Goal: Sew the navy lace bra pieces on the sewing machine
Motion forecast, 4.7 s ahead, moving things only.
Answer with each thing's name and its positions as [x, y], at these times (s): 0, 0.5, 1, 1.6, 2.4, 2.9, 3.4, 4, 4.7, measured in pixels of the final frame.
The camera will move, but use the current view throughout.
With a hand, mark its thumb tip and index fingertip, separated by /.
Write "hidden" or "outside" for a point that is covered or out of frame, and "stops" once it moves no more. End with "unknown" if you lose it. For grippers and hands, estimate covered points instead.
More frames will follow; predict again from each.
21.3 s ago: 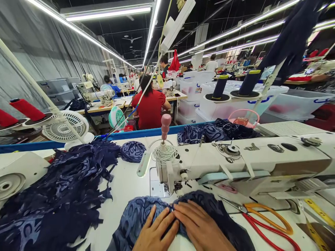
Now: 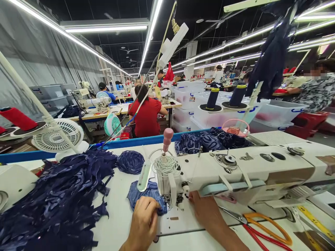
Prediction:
left hand: [152, 209]/[159, 209] [164, 215]/[167, 217] [161, 210]/[163, 213] [158, 206]/[160, 212] [158, 208]/[162, 208] [161, 209]/[165, 210] [160, 212]/[164, 211] [160, 207]/[163, 212] [162, 206]/[164, 210]
right hand: [196, 198]/[191, 198] [173, 213]/[172, 221] [169, 209]/[170, 216] [177, 209]/[174, 212] [183, 213]/[166, 207] [179, 214]/[168, 208] [180, 212]/[167, 205] [177, 211]/[165, 202] [177, 212]/[166, 206]

